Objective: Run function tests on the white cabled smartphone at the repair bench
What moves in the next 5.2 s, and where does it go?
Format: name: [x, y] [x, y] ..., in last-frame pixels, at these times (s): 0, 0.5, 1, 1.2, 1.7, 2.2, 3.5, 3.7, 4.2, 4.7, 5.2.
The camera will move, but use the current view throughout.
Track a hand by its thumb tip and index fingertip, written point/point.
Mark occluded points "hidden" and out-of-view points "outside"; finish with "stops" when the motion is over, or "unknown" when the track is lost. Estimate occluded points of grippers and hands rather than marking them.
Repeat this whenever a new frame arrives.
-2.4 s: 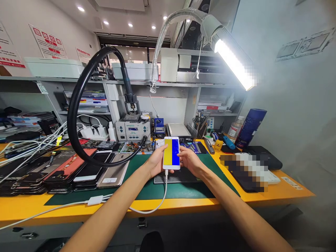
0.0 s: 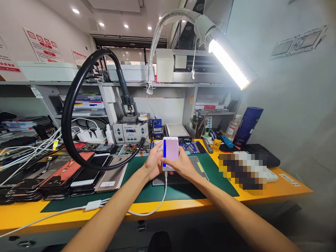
right hand: [162, 159]/[171, 150] [175, 153]/[173, 152] [175, 153]/[172, 151] [173, 153]/[171, 149] [172, 154]/[170, 149] [168, 156]/[171, 151] unknown

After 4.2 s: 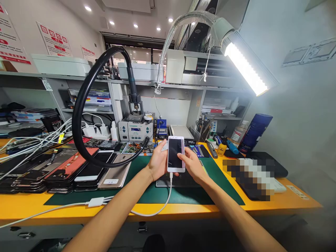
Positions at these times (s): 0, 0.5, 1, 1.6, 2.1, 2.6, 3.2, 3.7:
right hand: [177, 153]/[175, 150] [173, 155]/[176, 152] [173, 158]/[176, 152] [182, 151]/[177, 150] [175, 155]/[177, 151] [170, 157]/[177, 152] [180, 157]/[176, 151] [181, 154]/[177, 151]

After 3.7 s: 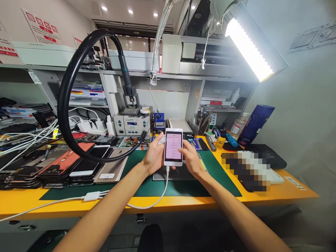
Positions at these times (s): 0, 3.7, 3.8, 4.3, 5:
right hand: [178, 148]/[174, 145] [181, 142]/[175, 145] [181, 142]/[174, 144] [180, 154]/[173, 145] [181, 160]/[172, 145]

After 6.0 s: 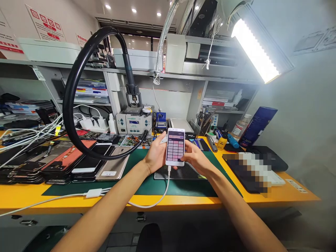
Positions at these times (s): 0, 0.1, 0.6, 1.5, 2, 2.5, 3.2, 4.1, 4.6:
left hand: [166, 132]/[186, 144] [166, 132]/[186, 144] [167, 132]/[185, 143] [167, 133]/[185, 144] [168, 133]/[185, 143] [168, 133]/[186, 143] [168, 133]/[186, 145] [173, 162]/[183, 147] [172, 159]/[181, 147]

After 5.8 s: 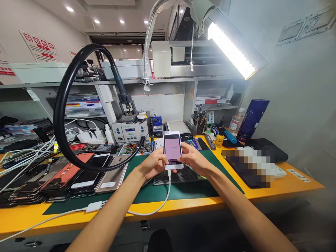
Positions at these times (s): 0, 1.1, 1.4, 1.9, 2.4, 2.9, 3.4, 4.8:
left hand: [170, 163]/[178, 149] [170, 152]/[178, 146] [170, 158]/[177, 150] [169, 164]/[178, 150] [167, 161]/[178, 147] [166, 158]/[178, 148] [165, 157]/[178, 148] [159, 136]/[178, 143]
right hand: [179, 160]/[171, 147] [178, 158]/[171, 147] [179, 162]/[172, 150] [179, 163]/[172, 149] [178, 165]/[173, 150] [175, 166]/[172, 149] [177, 165]/[171, 148] [181, 145]/[177, 140]

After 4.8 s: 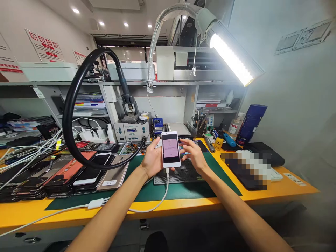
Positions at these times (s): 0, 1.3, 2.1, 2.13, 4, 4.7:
left hand: [161, 137]/[179, 144] [162, 139]/[175, 141] [165, 142]/[175, 144] [165, 143]/[175, 144] [200, 178]/[215, 156] [164, 121]/[157, 121]
right hand: [182, 146]/[178, 141] [180, 134]/[174, 141] [173, 144]/[171, 147] [173, 144]/[170, 147] [184, 135]/[172, 138] [181, 136]/[172, 140]

